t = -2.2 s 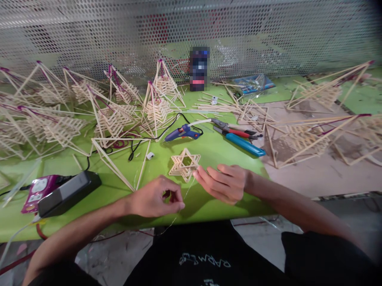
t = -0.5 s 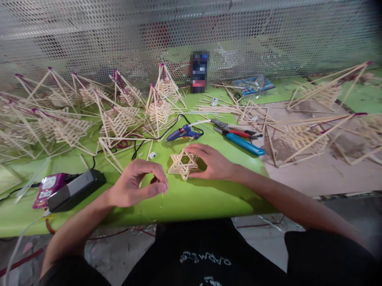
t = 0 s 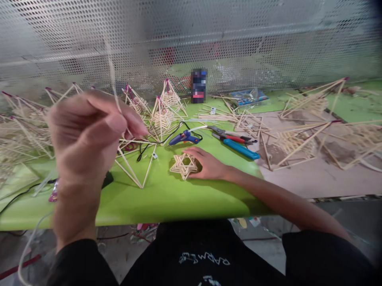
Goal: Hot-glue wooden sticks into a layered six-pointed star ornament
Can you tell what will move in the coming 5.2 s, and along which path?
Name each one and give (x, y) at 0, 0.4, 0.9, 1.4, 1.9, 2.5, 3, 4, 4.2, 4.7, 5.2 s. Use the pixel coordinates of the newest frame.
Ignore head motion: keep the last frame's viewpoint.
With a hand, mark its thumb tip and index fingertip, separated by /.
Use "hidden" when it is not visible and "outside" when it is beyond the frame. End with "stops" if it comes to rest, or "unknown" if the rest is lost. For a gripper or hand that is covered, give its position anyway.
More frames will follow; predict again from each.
layered wooden stick star: (184, 165) (203, 139) (208, 92) (181, 117) (180, 121) (179, 125) (178, 124) (180, 123) (180, 124) stops
thin wire light string with white battery box: (119, 110) (159, 128) (160, 131) (155, 159) (158, 166) (204, 104) (211, 106) (196, 111) (203, 103) (203, 103) (198, 123)
left hand: (132, 114)/(129, 121) (160, 118)/(161, 118) (168, 124)/(166, 127) (181, 125)/(180, 130) (183, 124)/(176, 138) (181, 126)/(176, 133) (180, 125)/(173, 132) (180, 124)/(172, 134) (178, 123)/(171, 134) (179, 124)/(172, 133) (180, 125)/(175, 135)
right hand: (188, 179)/(182, 152) (207, 153)/(203, 127) (219, 104)/(208, 81) (186, 135)/(182, 104) (186, 129)/(182, 106) (212, 91)/(213, 95) (228, 76)/(225, 97) (203, 105)/(203, 110) (217, 92)/(216, 98) (214, 103)/(207, 99) (194, 122)/(193, 124)

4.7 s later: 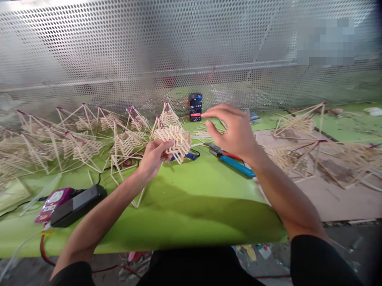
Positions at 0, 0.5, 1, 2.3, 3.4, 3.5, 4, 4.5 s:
layered wooden stick star: (175, 142) (176, 144) (180, 147) (178, 147) (181, 151) (181, 151) (184, 152) (181, 150)
thin wire light string with white battery box: (198, 124) (193, 142) (193, 139) (200, 132) (192, 145) (192, 143) (193, 145) (204, 137)
left hand: (175, 142)/(169, 151) (176, 143)/(171, 152) (179, 145)/(177, 148) (180, 147)/(178, 149) (181, 150)/(181, 150) (181, 151)/(181, 149) (183, 153)/(183, 151) (180, 150)/(176, 150)
right hand: (207, 124)/(201, 121) (189, 140)/(188, 142) (195, 136)/(194, 138) (214, 127)/(206, 120) (194, 141)/(193, 144) (195, 140)/(195, 141) (202, 126)/(206, 127) (212, 130)/(216, 131)

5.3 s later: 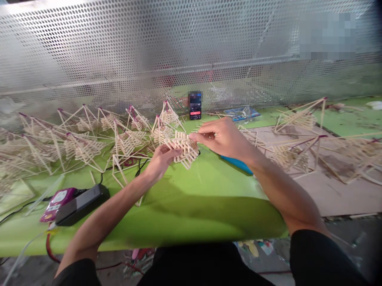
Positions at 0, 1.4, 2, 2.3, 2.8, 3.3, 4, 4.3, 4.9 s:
layered wooden stick star: (183, 149) (179, 146) (184, 152) (183, 152) (185, 155) (178, 149) (162, 139) stops
thin wire light string with white battery box: (192, 141) (193, 141) (189, 151) (188, 153) (189, 160) (184, 151) (180, 142) (172, 168) (164, 196)
left hand: (184, 152)/(183, 147) (181, 153)/(182, 143) (179, 155)/(185, 147) (182, 157)/(183, 147) (188, 161)/(190, 150) (182, 153)/(183, 144) (167, 140)/(165, 135) stops
right hand: (190, 138)/(208, 146) (193, 140)/(198, 145) (196, 139)/(196, 143) (194, 141)/(196, 146) (192, 146)/(194, 150) (194, 143)/(198, 146) (193, 138)/(195, 133) (180, 169)/(182, 169) (168, 202)/(166, 196)

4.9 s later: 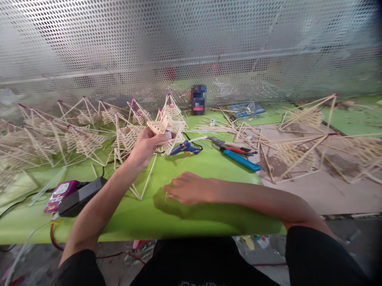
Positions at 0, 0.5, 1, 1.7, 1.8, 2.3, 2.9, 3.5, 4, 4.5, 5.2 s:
layered wooden stick star: (165, 133) (166, 133) (159, 126) (171, 137) (173, 138) (178, 145) (182, 150) (183, 150) (185, 154) (185, 155) (184, 151)
thin wire light string with white battery box: (167, 191) (171, 171) (193, 138) (194, 138) (194, 136) (193, 170) (197, 201) (185, 205) (158, 197) (148, 176) (143, 175)
left hand: (172, 136)/(170, 130) (173, 137)/(171, 131) (161, 131)/(160, 126) (178, 141)/(176, 134) (179, 142)/(178, 135) (184, 148)/(185, 141) (184, 151)/(187, 144) (186, 152)/(188, 147) (184, 151)/(187, 149) (182, 146)/(187, 149) (175, 143)/(181, 144)
right hand: (169, 197)/(168, 191) (181, 169)/(176, 175) (208, 141)/(200, 140) (201, 124)/(203, 122) (199, 127)/(200, 125) (195, 141)/(193, 138) (193, 145)/(190, 147) (193, 150)/(190, 152) (190, 154)/(187, 152) (191, 149)/(189, 148) (201, 133)/(207, 137)

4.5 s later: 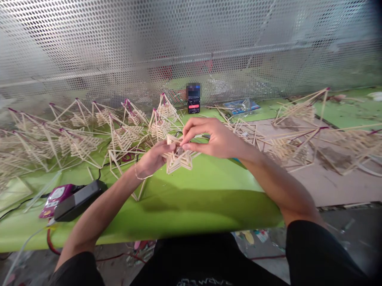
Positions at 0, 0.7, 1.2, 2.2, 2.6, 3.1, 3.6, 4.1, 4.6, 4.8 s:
layered wooden stick star: (180, 154) (178, 151) (173, 148) (172, 148) (172, 147) (174, 148) stops
thin wire light string with white battery box: (142, 177) (137, 176) (133, 176) (140, 165) (142, 163) (135, 173) (138, 174) (139, 182) (146, 188) (144, 182)
left hand: (176, 146)/(181, 148) (168, 143)/(176, 144) (160, 143)/(174, 138) (157, 144)/(174, 139) (157, 144)/(174, 138) (160, 146)/(174, 140) (167, 151)/(175, 145) (163, 151)/(173, 144) (164, 152)/(170, 148) (163, 152)/(172, 148)
right hand: (184, 149)/(183, 148) (195, 132)/(200, 136) (191, 145)/(184, 138) (199, 145)/(197, 144) (189, 147)/(186, 146) (199, 158)/(199, 156) (195, 150)/(191, 152) (197, 147)/(189, 147) (189, 144)/(189, 145) (194, 145)/(191, 147)

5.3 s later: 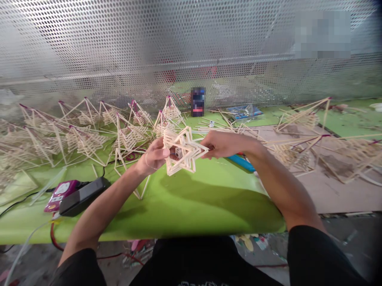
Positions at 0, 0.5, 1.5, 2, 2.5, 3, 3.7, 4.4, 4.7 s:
layered wooden stick star: (183, 150) (184, 151) (183, 150) (185, 151) (185, 151) (179, 147) (182, 148) (191, 165) (195, 170)
thin wire light string with white battery box: (178, 153) (180, 154) (179, 152) (180, 153) (180, 153) (181, 195) (184, 212) (177, 198) (179, 195)
left hand: (170, 152)/(178, 149) (172, 152)/(177, 151) (171, 153)/(178, 148) (172, 154)/(178, 151) (174, 155)/(179, 149) (169, 143)/(180, 138) (172, 149)/(180, 142) (185, 166)/(190, 160) (188, 172)/(195, 165)
right hand: (203, 158)/(207, 159) (203, 148)/(193, 145) (206, 157)/(216, 158) (200, 151)/(196, 146) (199, 146)/(199, 146) (207, 151)/(210, 150) (208, 154)/(211, 155) (203, 175)/(201, 174) (210, 175)/(208, 178)

